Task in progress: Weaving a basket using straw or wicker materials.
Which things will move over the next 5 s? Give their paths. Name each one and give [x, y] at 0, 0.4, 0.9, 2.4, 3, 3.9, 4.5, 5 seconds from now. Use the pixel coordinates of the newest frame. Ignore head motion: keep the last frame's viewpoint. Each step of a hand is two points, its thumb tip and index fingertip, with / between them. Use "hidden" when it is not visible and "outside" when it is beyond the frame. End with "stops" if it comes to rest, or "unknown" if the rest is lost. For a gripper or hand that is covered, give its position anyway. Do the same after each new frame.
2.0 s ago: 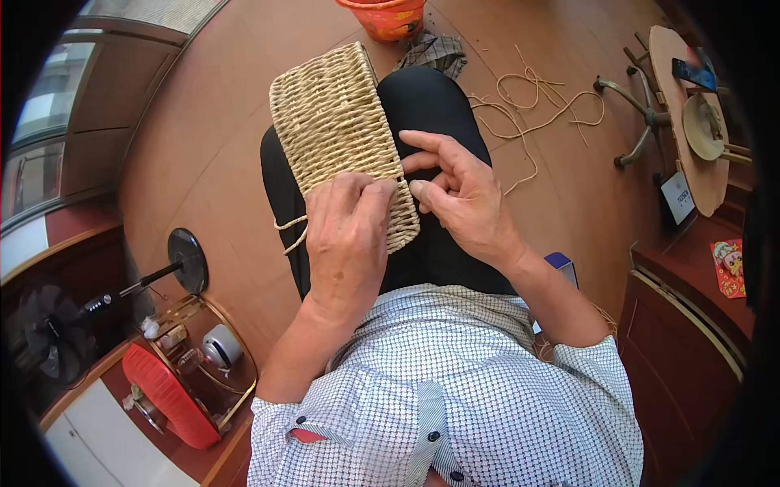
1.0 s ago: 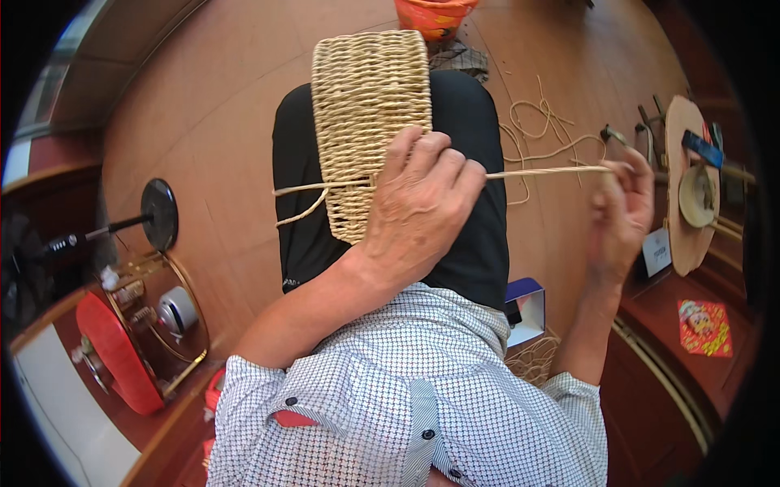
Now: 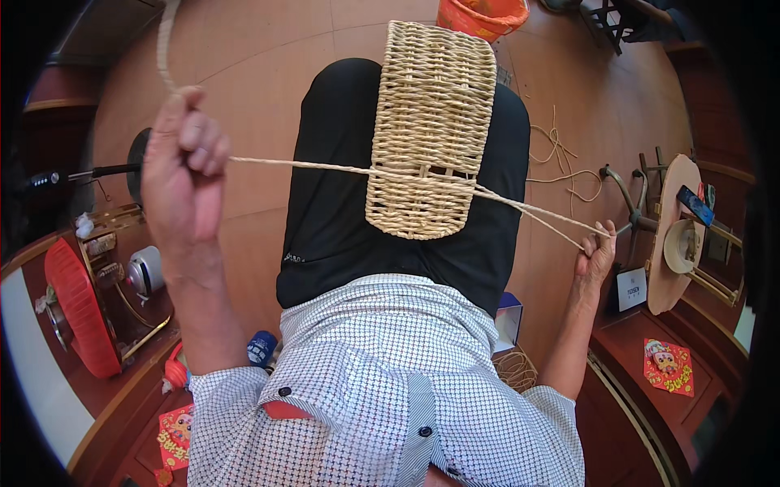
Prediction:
twisted straw weaving strand: [329, 167] [456, 237] [443, 242] [469, 225] [466, 229] [531, 194] [506, 143] [487, 160]
left hand: [172, 105]/[198, 88] [357, 161]/[360, 160] [364, 165]/[358, 169] [308, 218]/[318, 219] [323, 212]/[330, 211] [496, 203]/[508, 186] [132, 76]/[147, 66] [292, 120]/[301, 125]
right hand: [599, 225]/[609, 218] [583, 211]/[598, 196] [484, 195]/[493, 167] [486, 179]/[476, 163] [479, 187]/[467, 157] [583, 205]/[566, 176] [615, 167]/[610, 164] [598, 180]/[608, 170]

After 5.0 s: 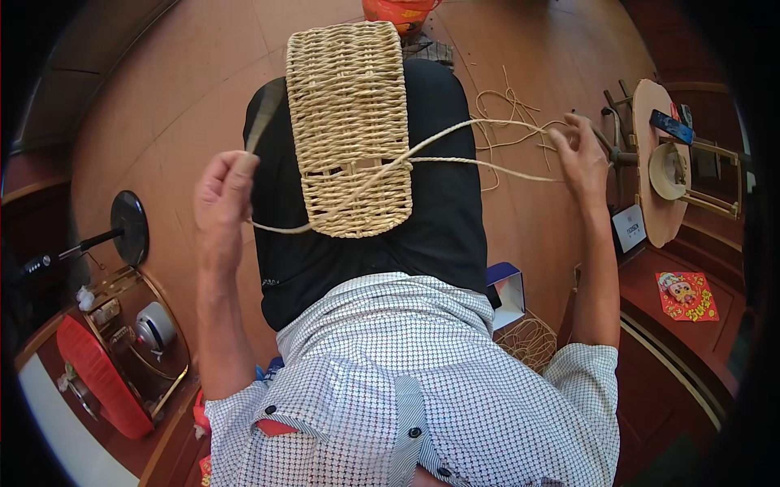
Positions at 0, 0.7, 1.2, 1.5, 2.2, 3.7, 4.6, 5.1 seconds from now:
twisted straw weaving strand: [433, 139] [388, 222] [413, 211] [427, 207] [451, 172] [428, 164] [330, 192] hidden
left hand: [235, 155]/[246, 157] [282, 155]/[289, 169] [274, 155]/[285, 163] [241, 172]/[261, 168] [446, 256]/[454, 256] [301, 213]/[305, 205] [326, 206]/[323, 195] [351, 179]/[355, 168]
right hand: [562, 128]/[569, 115] [416, 168]/[415, 157] [437, 160]/[446, 148] [469, 165]/[474, 157] [454, 192]/[434, 180] [434, 172]/[441, 164] [403, 159]/[386, 124] [389, 172]/[361, 132]

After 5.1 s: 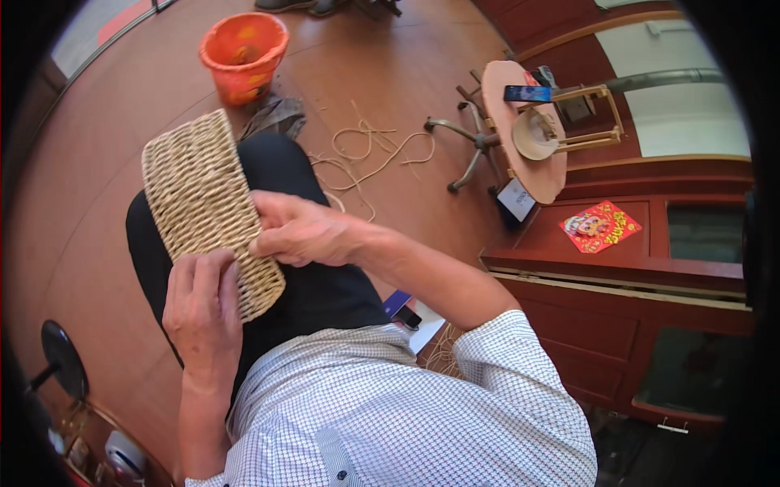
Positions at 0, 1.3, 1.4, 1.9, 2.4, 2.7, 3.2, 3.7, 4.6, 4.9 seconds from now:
woven straw basket: [212, 209] [208, 225] [210, 224] [211, 223] [217, 219] [216, 219] stops
twisted straw weaving strand: hidden [241, 260] [241, 259] [223, 266] [228, 265] [227, 264] [205, 279] [202, 282] [183, 288] [181, 295]
left hand: [225, 268]/[225, 258] [178, 282]/[174, 265] [183, 280]/[177, 258] [213, 282]/[184, 214] [219, 282]/[189, 214] [218, 282]/[188, 211] [197, 290]/[190, 213] [197, 291]/[190, 212] [57, 337]/[60, 331] [54, 320]/[54, 308]
right hand: [256, 251]/[223, 220] [255, 263]/[252, 258] [255, 262]/[251, 258] [240, 265]/[233, 261] [241, 264]/[238, 260] [238, 264]/[236, 258] [222, 277]/[213, 268] [213, 277]/[205, 271] [336, 191]/[336, 180] [310, 261]/[300, 244]

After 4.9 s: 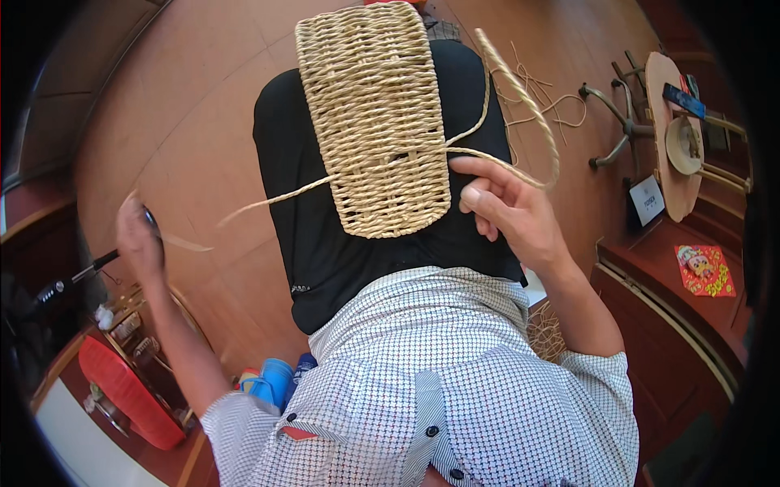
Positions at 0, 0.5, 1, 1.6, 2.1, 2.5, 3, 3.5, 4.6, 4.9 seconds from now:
twisted straw weaving strand: [292, 194] [294, 181] [242, 203] [314, 183] [320, 179] [237, 244] [243, 254] [273, 177] [268, 162] [265, 167]
left hand: [135, 207]/[137, 196] [250, 190]/[255, 198] [149, 245]/[149, 252] [304, 188]/[308, 188] [305, 186]/[315, 177] [326, 174]/[330, 174] [330, 173]/[320, 162] [334, 171]/[335, 162] [336, 183]/[348, 164] [336, 184]/[348, 165]
right hand: [471, 190]/[459, 168] [449, 152]/[432, 145] [441, 155]/[431, 146] [437, 154]/[435, 151] [432, 153]/[432, 158] [440, 169]/[446, 148] [369, 195]/[355, 176] [374, 196]/[360, 177] [380, 202]/[365, 180] [380, 201]/[367, 181]

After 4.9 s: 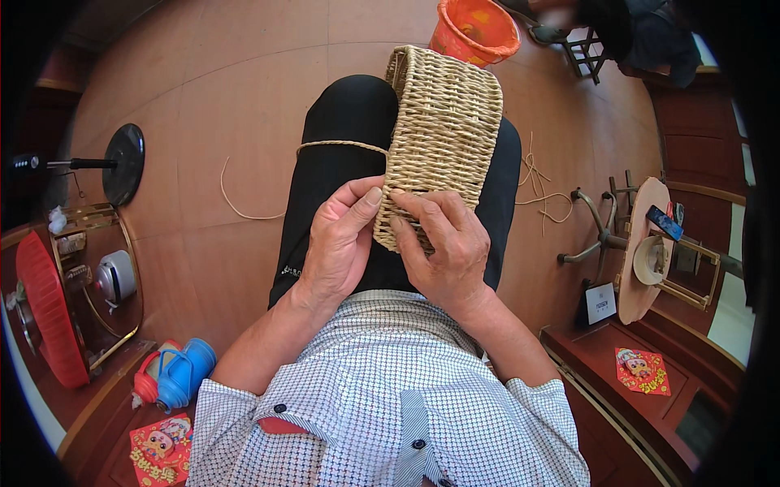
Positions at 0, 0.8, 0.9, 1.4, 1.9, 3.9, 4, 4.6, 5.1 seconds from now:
woven straw basket: [440, 149] [438, 143] [438, 143] [447, 145] [439, 148] [432, 147] [436, 148] [432, 142] [426, 137]
twisted straw weaving strand: [317, 144] [329, 143] [330, 142] [327, 135] [316, 141] [318, 139] [324, 138] [330, 140] [337, 139]
left hand: [373, 188]/[387, 178] [369, 193]/[380, 187] [370, 193]/[380, 185] [376, 189]/[392, 178] [371, 191]/[386, 179] [376, 193]/[387, 153] [374, 196]/[385, 158] [363, 194]/[377, 155] [361, 194]/[371, 151]
right hand: [404, 219]/[404, 197] [403, 212]/[403, 195] [402, 214]/[403, 196] [420, 206]/[420, 193] [414, 204]/[414, 193] [401, 208]/[404, 198] [398, 205]/[405, 199] [381, 211]/[388, 195] [383, 209]/[388, 183]

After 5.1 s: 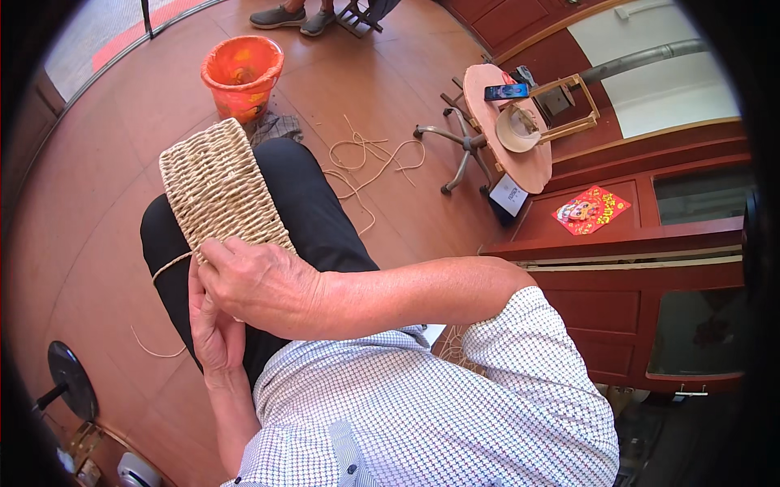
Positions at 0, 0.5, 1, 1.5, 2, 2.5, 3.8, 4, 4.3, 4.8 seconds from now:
woven straw basket: [224, 209] [217, 217] [221, 219] [221, 220] [221, 217] [221, 232] [218, 226] stops
twisted straw weaving strand: [168, 264] [163, 270] [164, 272] [165, 271] [167, 272] [258, 239] [154, 389] [165, 375] [161, 382] [193, 314]
left hand: [211, 290]/[204, 248] [209, 292]/[202, 253] [197, 299]/[204, 263] [203, 296]/[202, 254] [204, 296]/[189, 268] [219, 285]/[208, 299] unknown
right hand: [232, 289]/[220, 269] [229, 293]/[217, 273] [214, 311]/[211, 294] [216, 305]/[204, 288] [211, 304]/[203, 286] [312, 203]/[295, 180] [288, 246]/[276, 210] [295, 239]/[283, 189] [262, 344]/[232, 323] [250, 338]/[242, 353]

